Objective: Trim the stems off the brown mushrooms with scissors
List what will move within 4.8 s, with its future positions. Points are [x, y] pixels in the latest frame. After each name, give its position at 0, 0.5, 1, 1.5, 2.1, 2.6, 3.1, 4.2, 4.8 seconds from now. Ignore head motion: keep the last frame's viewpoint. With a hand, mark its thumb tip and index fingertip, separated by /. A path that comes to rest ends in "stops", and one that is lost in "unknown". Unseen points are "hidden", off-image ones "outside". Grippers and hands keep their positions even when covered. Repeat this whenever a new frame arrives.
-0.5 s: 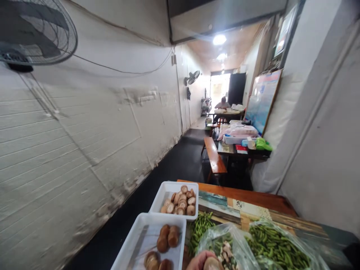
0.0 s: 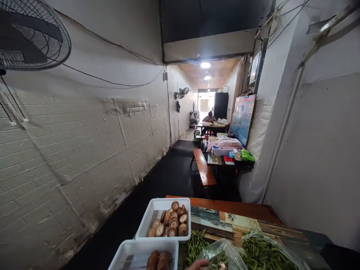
scissors with mint-green handles: hidden outside [210, 251] [243, 257] outside outside outside outside outside
brown mushroom: hidden [190, 257] [196, 261] [229, 268] [238, 269] [229, 269] outside outside outside
left hand: [199, 257]/[200, 240] [191, 259]/[196, 243] [191, 258]/[197, 241] outside/[227, 247] outside/[232, 252] outside/[224, 250] outside/[219, 252] outside/[225, 257] outside/[230, 265]

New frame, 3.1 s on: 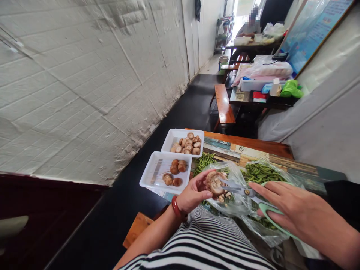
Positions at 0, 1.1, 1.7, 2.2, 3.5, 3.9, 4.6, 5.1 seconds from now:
scissors with mint-green handles: [250, 194] [248, 194] [250, 193] [246, 197] [260, 210] [250, 211] [237, 210] [240, 207]
brown mushroom: [215, 182] [217, 186] [218, 193] [218, 196] [219, 187] [209, 183] [206, 184] [211, 185]
left hand: [213, 198]/[215, 171] [213, 195]/[220, 175] [215, 205]/[223, 180] [208, 199]/[224, 187] [216, 201]/[217, 175] [206, 196]/[209, 172] [203, 196]/[206, 174] [210, 199]/[211, 173]
right hand: [265, 201]/[251, 187] [269, 201]/[251, 189] [274, 199]/[250, 187] [268, 200]/[247, 190] [257, 218]/[257, 205] [247, 220]/[246, 205] [239, 221]/[236, 203] [248, 218]/[241, 201]

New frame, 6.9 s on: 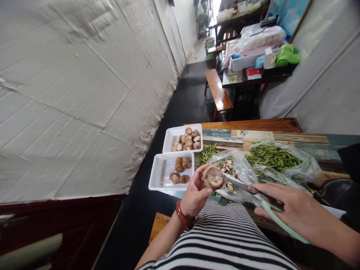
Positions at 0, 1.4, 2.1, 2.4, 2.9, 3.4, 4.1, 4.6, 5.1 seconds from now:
scissors with mint-green handles: [254, 193] [242, 197] [248, 201] [248, 210] [254, 207] [254, 198] [248, 202] [246, 199] [246, 202]
brown mushroom: [213, 177] [212, 182] [211, 179] [213, 178] [217, 175] [221, 176] [218, 178] stops
left hand: [214, 192]/[208, 166] [218, 197]/[209, 171] [217, 194]/[207, 171] [217, 191]/[210, 171] [222, 190]/[211, 162] [220, 188]/[215, 162] [228, 196]/[213, 168] [226, 193]/[216, 171] [227, 195]/[213, 166]
right hand: [256, 206]/[250, 189] [249, 205]/[240, 194] [248, 215]/[241, 201] [243, 221]/[235, 216] [248, 215]/[241, 205] [260, 212]/[252, 193] [251, 218]/[247, 194] [250, 208]/[243, 192] [249, 210]/[241, 197]

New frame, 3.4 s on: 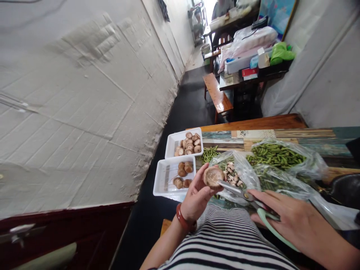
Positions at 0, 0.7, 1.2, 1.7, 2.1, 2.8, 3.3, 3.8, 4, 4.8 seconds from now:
scissors with mint-green handles: [249, 198] [243, 202] [241, 200] [242, 203] [243, 201] [239, 199] [255, 196] [255, 194] [255, 194] [247, 193]
brown mushroom: [214, 177] [210, 180] [210, 181] [210, 180] [209, 179] [210, 177] [210, 177] [209, 174] [207, 173] [205, 176]
left hand: [212, 189]/[208, 164] [220, 196]/[205, 170] [219, 194]/[207, 173] [219, 195]/[206, 169] [219, 194]/[205, 168] [219, 191]/[207, 167] [209, 187]/[208, 165] [218, 187]/[209, 163] [216, 186]/[208, 162] [210, 176]/[209, 171]
right hand: [255, 212]/[247, 193] [245, 218]/[242, 195] [245, 208]/[238, 193] [245, 210]/[237, 198] [246, 212]/[240, 194] [240, 206]/[233, 195] [253, 202]/[251, 192] [250, 199]/[251, 189] [249, 199]/[249, 188] [245, 197]/[242, 187]

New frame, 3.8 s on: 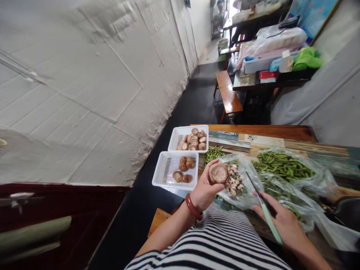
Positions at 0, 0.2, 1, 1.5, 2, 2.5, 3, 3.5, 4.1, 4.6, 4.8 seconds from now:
scissors with mint-green handles: [260, 201] [261, 201] [249, 198] [242, 192] [259, 186] [260, 176] [237, 174] [332, 165] outside outside [314, 186]
brown mushroom: [218, 173] [217, 173] [210, 174] [227, 183] [202, 179] [207, 180] [231, 202] [229, 185] [233, 187] [236, 188] [237, 192]
clear plastic bag of trimmings: [237, 182] [237, 182] [237, 182] [237, 182] [237, 182] [231, 177] [239, 182] [277, 190] outside outside outside
left hand: [228, 188]/[219, 163] [225, 187]/[217, 161] [216, 175]/[214, 170] [231, 186]/[230, 178] [206, 171]/[206, 175] [213, 171]/[209, 174] [237, 188]/[234, 193] [233, 178]/[231, 177] [238, 184]/[233, 179] [240, 184]/[235, 180] [240, 188]/[236, 184]
right hand: [255, 204]/[256, 195] [254, 205]/[254, 194] [248, 202]/[246, 191] [251, 207]/[243, 188] [261, 194]/[260, 182] [259, 181]/[259, 172] [238, 185]/[239, 166] [315, 171]/[306, 159] outside outside [314, 194]/[315, 181]

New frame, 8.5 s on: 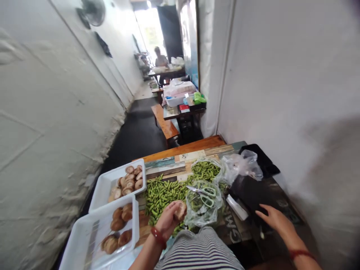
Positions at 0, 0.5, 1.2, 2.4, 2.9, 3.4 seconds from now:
brown mushroom: [180, 211] [168, 227] [116, 252] hidden [123, 203] hidden
left hand: [182, 205]/[181, 204] [168, 234]/[166, 220] [95, 267]/[101, 265] outside outside outside
right hand: [256, 204]/[259, 204] [173, 232]/[172, 219] [111, 253]/[120, 247] unknown

